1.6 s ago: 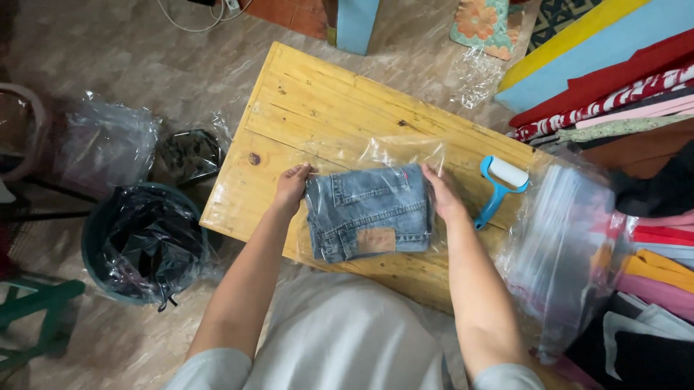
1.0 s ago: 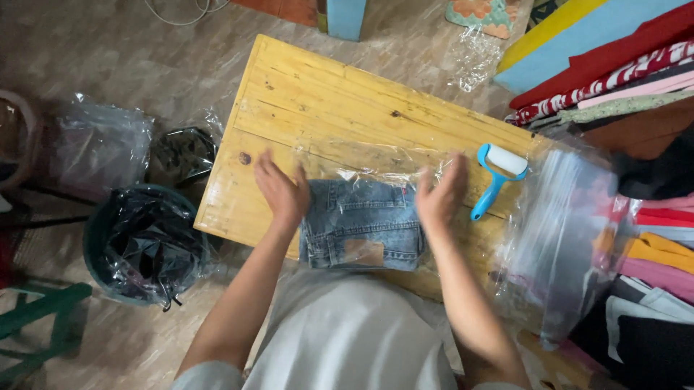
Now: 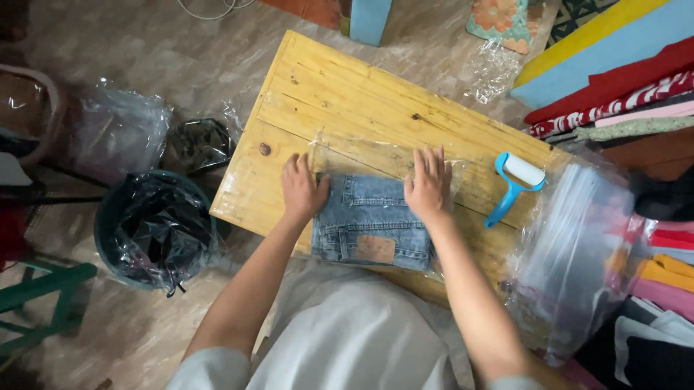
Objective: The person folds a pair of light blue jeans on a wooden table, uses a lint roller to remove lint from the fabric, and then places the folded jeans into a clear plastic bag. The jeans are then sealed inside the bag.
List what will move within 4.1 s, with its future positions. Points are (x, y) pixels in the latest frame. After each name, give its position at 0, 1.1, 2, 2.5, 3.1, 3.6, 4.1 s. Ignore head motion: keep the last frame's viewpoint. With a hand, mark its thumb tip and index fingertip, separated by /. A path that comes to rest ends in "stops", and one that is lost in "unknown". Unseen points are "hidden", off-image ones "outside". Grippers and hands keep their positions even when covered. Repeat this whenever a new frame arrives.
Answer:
left hand: (327, 181)/(305, 154) (307, 237)/(306, 235) (348, 162)/(326, 166) (353, 157)/(346, 154) (352, 143)/(352, 141) (367, 138)/(369, 134) (371, 141)/(374, 137)
right hand: (408, 177)/(415, 151) (329, 196)/(326, 170) (395, 167)/(420, 160) (432, 164)/(446, 150) (443, 147)/(439, 144) (450, 180)/(449, 176) (454, 161)/(447, 158)

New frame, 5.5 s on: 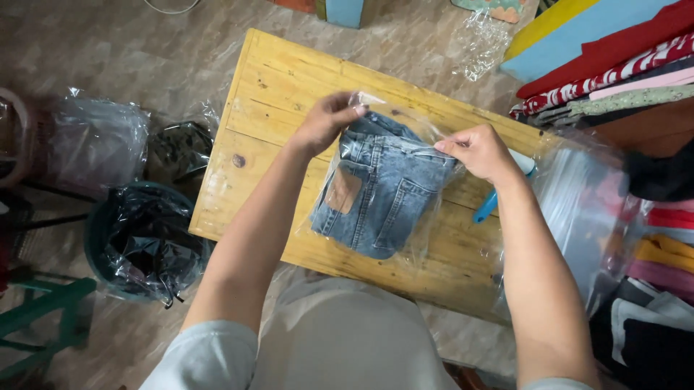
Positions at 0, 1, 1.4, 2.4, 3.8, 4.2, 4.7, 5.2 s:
folded blue jeans in clear plastic bag: (380, 186) (373, 214) (367, 210) stops
left hand: (367, 110)/(364, 96) (361, 143)/(361, 140) (350, 130)/(350, 129) (337, 112)/(336, 112) (351, 140)/(349, 142) (373, 153)/(364, 121) (366, 163)/(360, 152) (364, 168)/(358, 154)
right hand: (437, 145)/(436, 145) (429, 157)/(426, 160) (445, 153)/(441, 144) (445, 138)/(445, 134) (431, 164)/(424, 157) (436, 179)/(430, 171) (359, 188)/(374, 157) (401, 181)/(424, 161)

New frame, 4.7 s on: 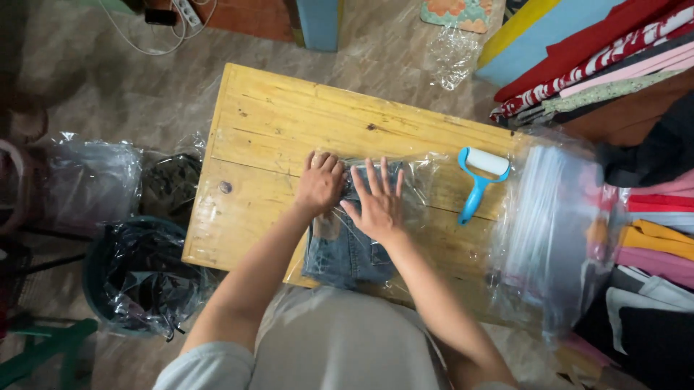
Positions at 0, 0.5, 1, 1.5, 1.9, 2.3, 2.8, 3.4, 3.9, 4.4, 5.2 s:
folded blue jeans in clear plastic bag: (354, 224) (355, 221) (352, 221) (314, 252) (299, 265) (267, 271) (313, 219) (350, 244) (355, 237) (355, 242) (348, 233)
left hand: (348, 176)/(342, 166) (346, 181)/(339, 168) (319, 194)/(310, 186) (275, 236)/(256, 224) (247, 255)/(242, 239) (208, 288)/(202, 272) (245, 251)/(237, 236) (290, 246)/(291, 244) (293, 244)/(294, 226) (299, 247)/(288, 254) (302, 221)/(302, 230)
right hand: (341, 200)/(352, 169) (382, 191)/(402, 169) (406, 218)/(408, 216) (384, 258)/(430, 241) (345, 275)/(352, 266) (309, 279)/(313, 254) (375, 250)/(380, 218) (398, 248)/(409, 236) (398, 238)/(402, 233) (392, 249)/(398, 243) (394, 240)/(409, 230)

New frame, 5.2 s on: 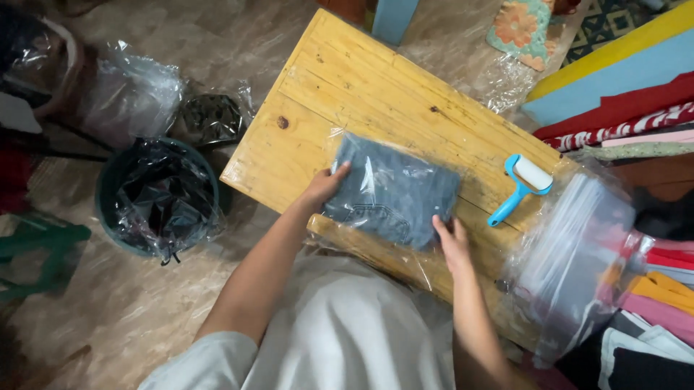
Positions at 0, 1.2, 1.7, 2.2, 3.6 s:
folded blue jeans in clear plastic bag: (390, 192) (418, 210) (407, 209) (400, 215) (401, 210)
left hand: (356, 164)/(346, 178) (413, 166)/(397, 127) (421, 148)/(400, 133) (410, 140)/(406, 141) (435, 156)/(434, 147)
right hand: (432, 210)/(444, 209) (474, 226)/(477, 212) (495, 190)/(478, 188) (500, 182)/(509, 188) (490, 171)/(501, 149)

